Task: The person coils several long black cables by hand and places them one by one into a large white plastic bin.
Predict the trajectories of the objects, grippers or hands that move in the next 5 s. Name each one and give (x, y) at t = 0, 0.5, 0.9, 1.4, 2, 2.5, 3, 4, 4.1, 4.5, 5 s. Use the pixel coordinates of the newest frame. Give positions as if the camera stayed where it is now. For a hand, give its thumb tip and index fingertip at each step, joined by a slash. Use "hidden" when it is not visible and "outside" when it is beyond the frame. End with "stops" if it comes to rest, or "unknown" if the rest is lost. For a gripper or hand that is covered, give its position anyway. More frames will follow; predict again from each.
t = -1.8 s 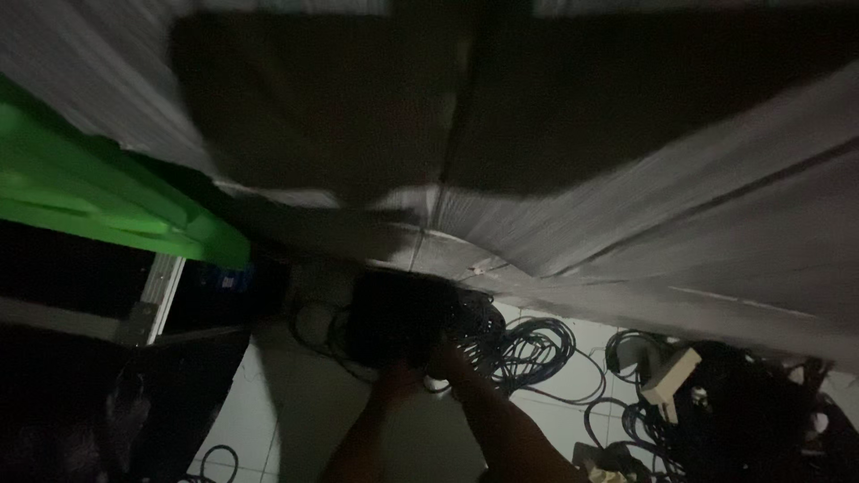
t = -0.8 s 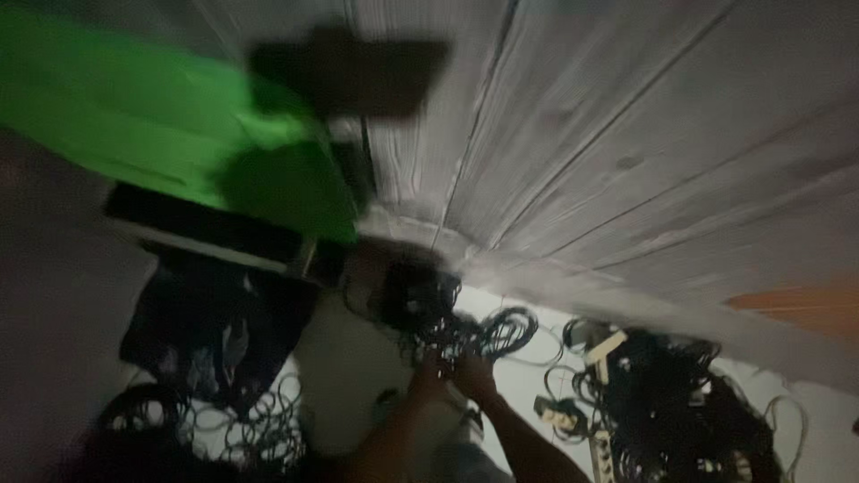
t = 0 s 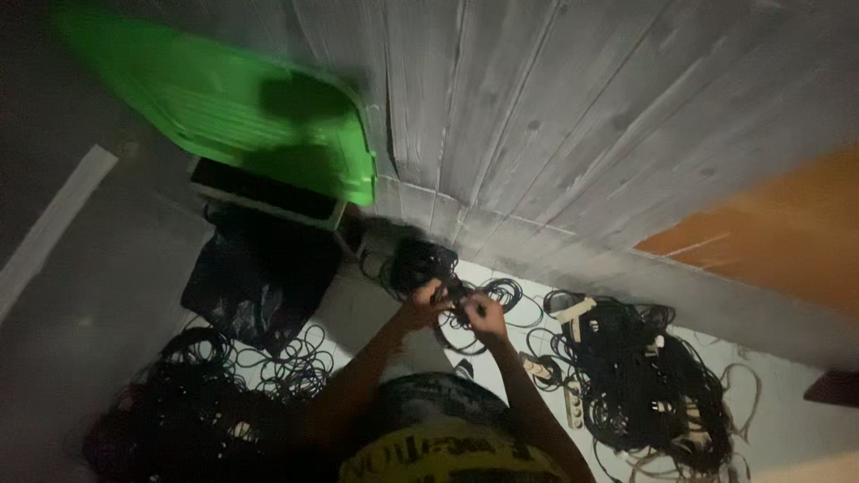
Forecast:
coiled black cable: (456, 311) (460, 296) (458, 291) (472, 287) (469, 283) (470, 287) (469, 276) (461, 284) (460, 281) (461, 268) (455, 272)
left hand: (452, 303)/(440, 292) (435, 273)/(437, 266) (418, 259)/(421, 264) (447, 272)/(453, 264) (457, 267)/(462, 262) (461, 293)/(456, 299) (453, 262)/(452, 270) (441, 294)/(431, 244) (451, 297)/(448, 250) (442, 266)/(434, 253) (438, 256)/(429, 243)
right hand: (468, 306)/(464, 303) (492, 280)/(491, 279) (496, 269)/(494, 271) (484, 261)/(482, 262) (485, 258)/(479, 256) (486, 252)/(479, 251) (475, 285)/(508, 227) (480, 294)/(480, 279) (474, 294)/(478, 280) (494, 255)/(499, 252) (492, 274)/(488, 276)

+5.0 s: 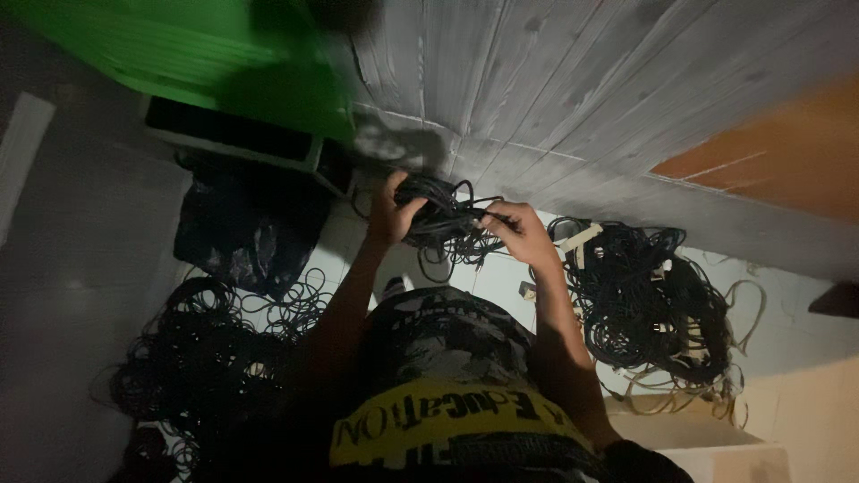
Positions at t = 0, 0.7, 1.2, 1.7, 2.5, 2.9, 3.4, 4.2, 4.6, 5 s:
coiled black cable: (443, 217) (445, 224) (435, 223) (431, 234) (450, 213) (449, 234) (452, 235) (467, 225) (470, 213) (467, 213)
left hand: (423, 199)/(413, 184) (434, 218)/(437, 205) (402, 205)/(391, 208) (404, 196)/(408, 190) (424, 214)/(419, 217) (447, 247)/(441, 235) (429, 230)/(428, 234) (427, 219)/(418, 215) (400, 216)/(405, 189) (397, 232)/(393, 226)
right hand: (483, 219)/(479, 222) (453, 233)/(461, 235) (455, 252)/(451, 203) (444, 252)/(449, 232) (482, 236)/(495, 200) (455, 250)/(454, 220) (487, 231)/(487, 233) (520, 220)/(515, 219) (522, 214)/(520, 215) (540, 216)/(533, 212)

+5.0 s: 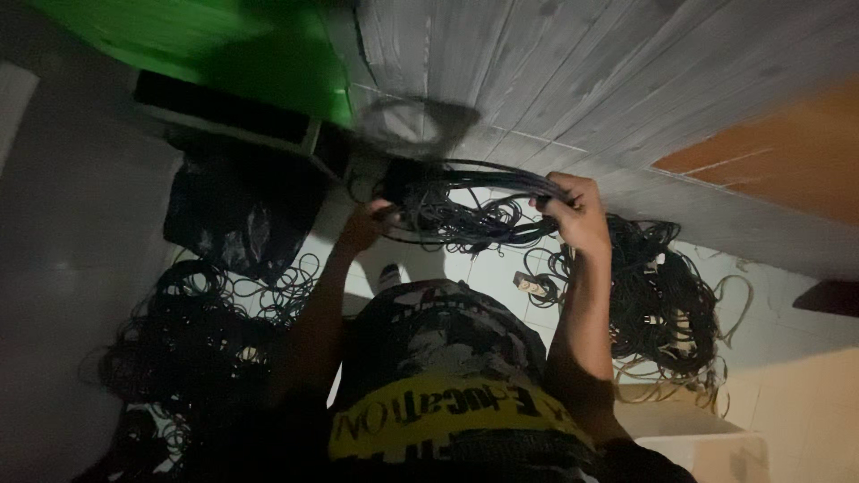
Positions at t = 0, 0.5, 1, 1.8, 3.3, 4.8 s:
coiled black cable: (470, 201) (469, 209) (471, 209) (465, 213) (455, 219) (459, 220)
left hand: (397, 219)/(393, 212) (390, 188)/(386, 177) (439, 202)/(440, 191) (470, 218)/(475, 208) (442, 219)/(437, 198) (445, 231)/(441, 223)
right hand: (547, 207)/(539, 203) (536, 229)/(525, 222) (500, 224)/(504, 222) (463, 236)/(478, 210) (476, 215)/(474, 198) (480, 232)/(478, 229)

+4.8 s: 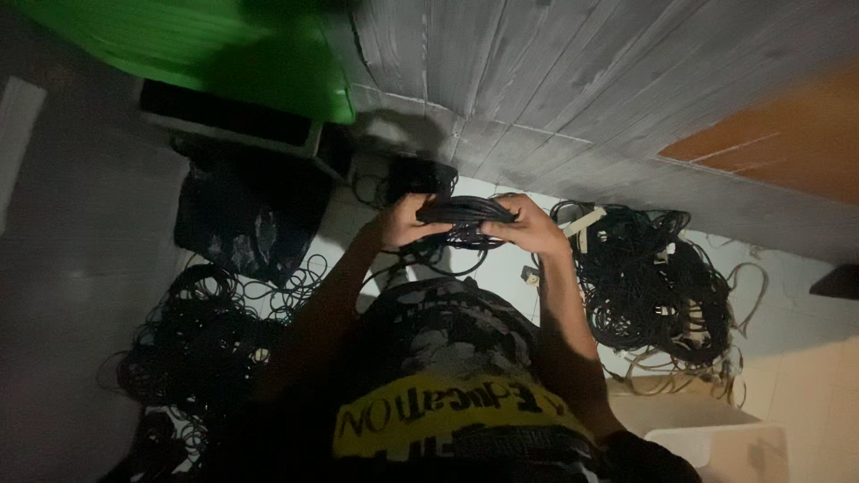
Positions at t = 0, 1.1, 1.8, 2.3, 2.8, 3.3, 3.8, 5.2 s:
coiled black cable: (462, 219) (467, 220) (457, 218) (454, 192) (474, 189) (459, 199) (456, 203) (447, 228)
left hand: (447, 230)/(443, 222) (403, 243)/(389, 217) (455, 219)/(465, 219) (471, 219)/(467, 205) (444, 212)/(437, 199) (414, 216)/(425, 214) (409, 216)/(418, 223) (421, 221)/(418, 203)
right hand: (482, 229)/(481, 227) (475, 210)/(491, 208) (454, 207)/(461, 200) (450, 206)/(465, 192) (488, 192)/(494, 207) (494, 208)/(500, 219) (489, 208)/(485, 216) (470, 214)/(483, 214)

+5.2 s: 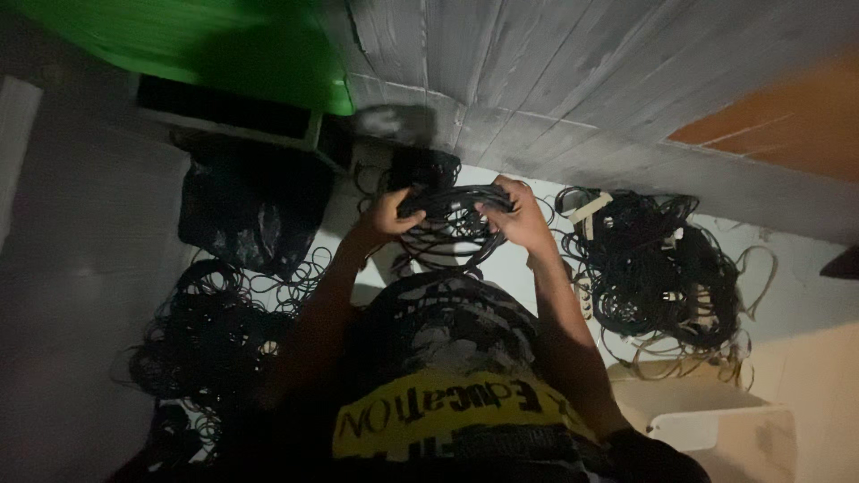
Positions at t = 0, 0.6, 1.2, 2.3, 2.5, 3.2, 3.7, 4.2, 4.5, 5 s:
coiled black cable: (452, 221) (450, 215) (453, 228) (445, 222) (438, 219) (431, 214) (435, 203) (470, 207) (521, 223) (580, 272)
left hand: (426, 214)/(423, 196) (445, 214)/(442, 193) (414, 249)/(410, 224) (423, 210)/(436, 200) (416, 204)/(436, 195) (398, 196)/(434, 192) (360, 201)/(422, 200) (441, 203)/(455, 201) (511, 215)/(492, 229) (574, 270)/(559, 272)
right hand: (475, 207)/(489, 206) (469, 216)/(475, 210) (479, 217)/(493, 212) (475, 213)/(485, 220) (464, 220)/(475, 218) (460, 224)/(462, 224) (475, 199)/(471, 206) (497, 216)/(492, 222) (541, 241)/(544, 246) (583, 311)/(573, 311)

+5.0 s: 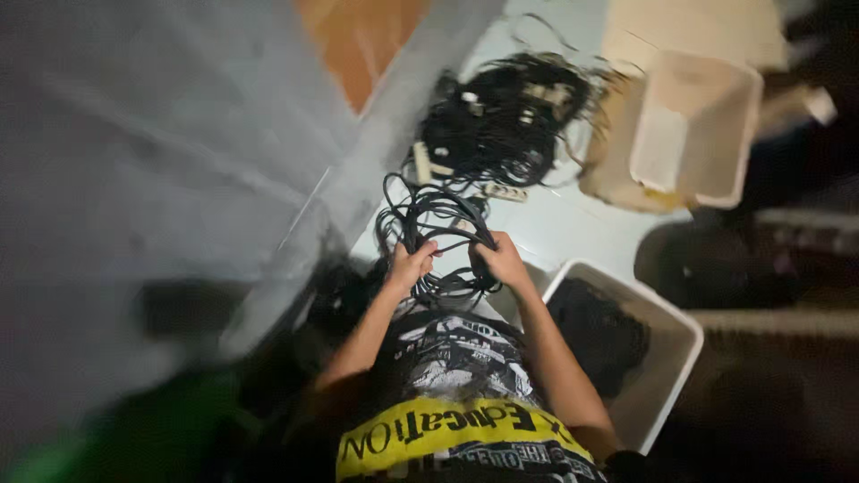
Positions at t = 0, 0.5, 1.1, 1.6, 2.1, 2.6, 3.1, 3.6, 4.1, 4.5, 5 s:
coiled black cable: (440, 239) (511, 300) (570, 402) (579, 395) (583, 399) (569, 431) (554, 424) (545, 410) stops
left hand: (435, 245)/(434, 257) (508, 295)/(497, 296) (582, 391)/(579, 383) (610, 390)/(617, 382) (599, 385)/(610, 378) (586, 428)/(600, 421) (547, 410)/(572, 417) (527, 401)/(547, 400) (535, 404)/(553, 404) (566, 413)/(581, 408) (614, 395)/(635, 403)
right hand: (477, 248)/(475, 256) (531, 324)/(522, 334) (572, 428)/(561, 427) (589, 427)/(580, 420) (596, 427)/(588, 420) (576, 454)/(566, 445) (551, 421)/(549, 441) (536, 413)/(534, 431) (547, 418)/(544, 429) (565, 417)/(565, 434) (596, 420)/(604, 452)

